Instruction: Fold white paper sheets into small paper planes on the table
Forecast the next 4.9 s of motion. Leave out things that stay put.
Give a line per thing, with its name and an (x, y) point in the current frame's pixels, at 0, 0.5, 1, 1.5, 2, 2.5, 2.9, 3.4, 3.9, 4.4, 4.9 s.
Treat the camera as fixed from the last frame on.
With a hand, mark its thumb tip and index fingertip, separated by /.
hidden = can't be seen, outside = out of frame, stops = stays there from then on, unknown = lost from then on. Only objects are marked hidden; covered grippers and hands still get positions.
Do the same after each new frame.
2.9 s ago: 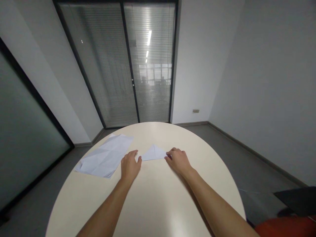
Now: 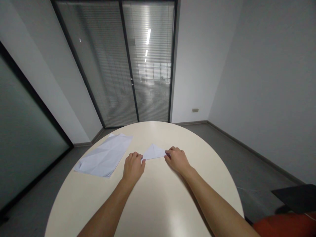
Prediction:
left hand: (144, 159)/(143, 158) (144, 159)/(143, 158) (144, 158)/(143, 158) (144, 158)/(143, 158) (144, 157)/(142, 158) (144, 157)/(143, 159) (142, 156)/(142, 159) (146, 158)/(147, 150) (150, 162)/(145, 145) (151, 164)/(151, 149) (151, 164)/(154, 158)
right hand: (166, 155)/(167, 156) (168, 155)/(169, 156) (167, 155)/(168, 157) (167, 155)/(168, 155) (168, 153)/(167, 153) (169, 152)/(167, 151) (171, 152)/(165, 149) (168, 148)/(163, 144) (163, 151)/(158, 148) (160, 158)/(156, 157) (160, 165)/(156, 164)

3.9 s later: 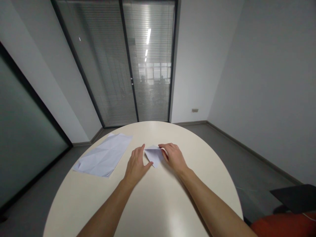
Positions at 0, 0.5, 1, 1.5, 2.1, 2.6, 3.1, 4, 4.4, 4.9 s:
small folded white paper: (154, 155) (154, 155) (154, 156) (156, 158) (158, 161) (158, 161) (155, 158) (157, 159) (158, 163) (158, 161)
left hand: (150, 161)/(145, 144) (151, 164)/(151, 149) (151, 163)/(154, 158) (154, 165)/(156, 165) (154, 168)/(156, 170) (154, 168)/(156, 166) (150, 163)/(153, 160) (152, 165)/(155, 162) (153, 167)/(157, 166) (152, 165)/(155, 161)
right hand: (163, 150)/(159, 147) (160, 158)/(156, 157) (160, 165)/(156, 164) (159, 164)/(155, 159) (157, 167)/(155, 156) (162, 158)/(159, 155) (159, 162)/(158, 156) (156, 168)/(156, 154) (155, 174)/(154, 154) (156, 167)/(156, 153)

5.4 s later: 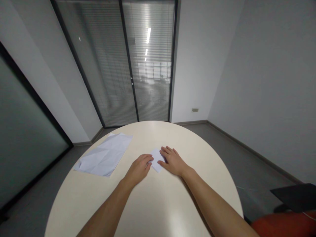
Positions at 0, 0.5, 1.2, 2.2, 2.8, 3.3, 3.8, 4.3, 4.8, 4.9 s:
left hand: (150, 163)/(154, 160) (154, 169)/(157, 164) (153, 166)/(156, 163) (152, 163)/(155, 163) (148, 158)/(151, 158) (147, 158)/(149, 158) (147, 159)/(148, 157) (147, 161)/(152, 156) (150, 162)/(153, 159) (150, 162)/(152, 159)
right hand: (159, 163)/(159, 152) (161, 160)/(158, 154) (158, 168)/(156, 164) (158, 165)/(156, 165) (161, 158)/(159, 158) (161, 158)/(155, 154) (161, 160)/(153, 155) (160, 161)/(154, 160) (161, 159)/(157, 158) (161, 157)/(159, 157)

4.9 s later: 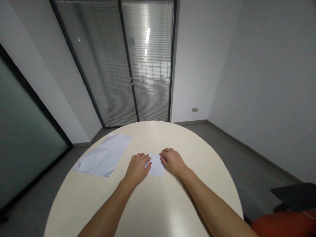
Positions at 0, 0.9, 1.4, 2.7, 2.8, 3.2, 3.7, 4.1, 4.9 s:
small folded white paper: (156, 165) (157, 169) (158, 168) (157, 163) (157, 161) (156, 157) (155, 156) (155, 155) (157, 161)
right hand: (162, 157)/(159, 157) (163, 155)/(163, 157) (162, 153)/(161, 152) (158, 160)/(156, 149) (160, 157)/(156, 149) (163, 156)/(158, 156) (162, 163)/(155, 160) (160, 163)/(154, 159) (157, 166)/(156, 153)

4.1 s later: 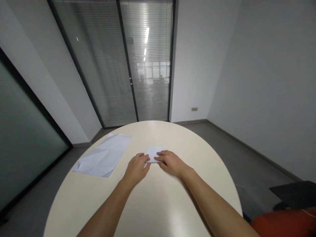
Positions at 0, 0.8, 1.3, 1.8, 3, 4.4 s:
small folded white paper: (155, 155) (156, 160) (156, 165) (156, 165) (154, 156) (154, 156)
left hand: (148, 162)/(151, 159) (152, 165)/(156, 163) (152, 165)/(155, 158) (151, 161)/(153, 157) (152, 164)/(156, 161) (147, 159)/(150, 151)
right hand: (159, 163)/(154, 159) (157, 166)/(155, 153) (155, 176)/(153, 155) (155, 181)/(151, 156) (156, 161)/(153, 165) (161, 155)/(158, 153)

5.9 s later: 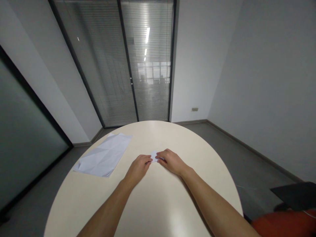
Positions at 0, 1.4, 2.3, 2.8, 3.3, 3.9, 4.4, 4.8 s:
left hand: (149, 162)/(153, 161) (147, 158)/(144, 150) (148, 157)/(145, 149) (148, 157)/(150, 151) (149, 160)/(155, 156) (152, 164)/(156, 162) (152, 163)/(155, 161) (151, 162)/(154, 160)
right hand: (158, 160)/(155, 159) (158, 157)/(155, 155) (158, 157)/(153, 153) (161, 156)/(153, 151) (161, 156)/(154, 155) (157, 161)/(153, 156) (155, 164)/(152, 156) (157, 165)/(153, 163)

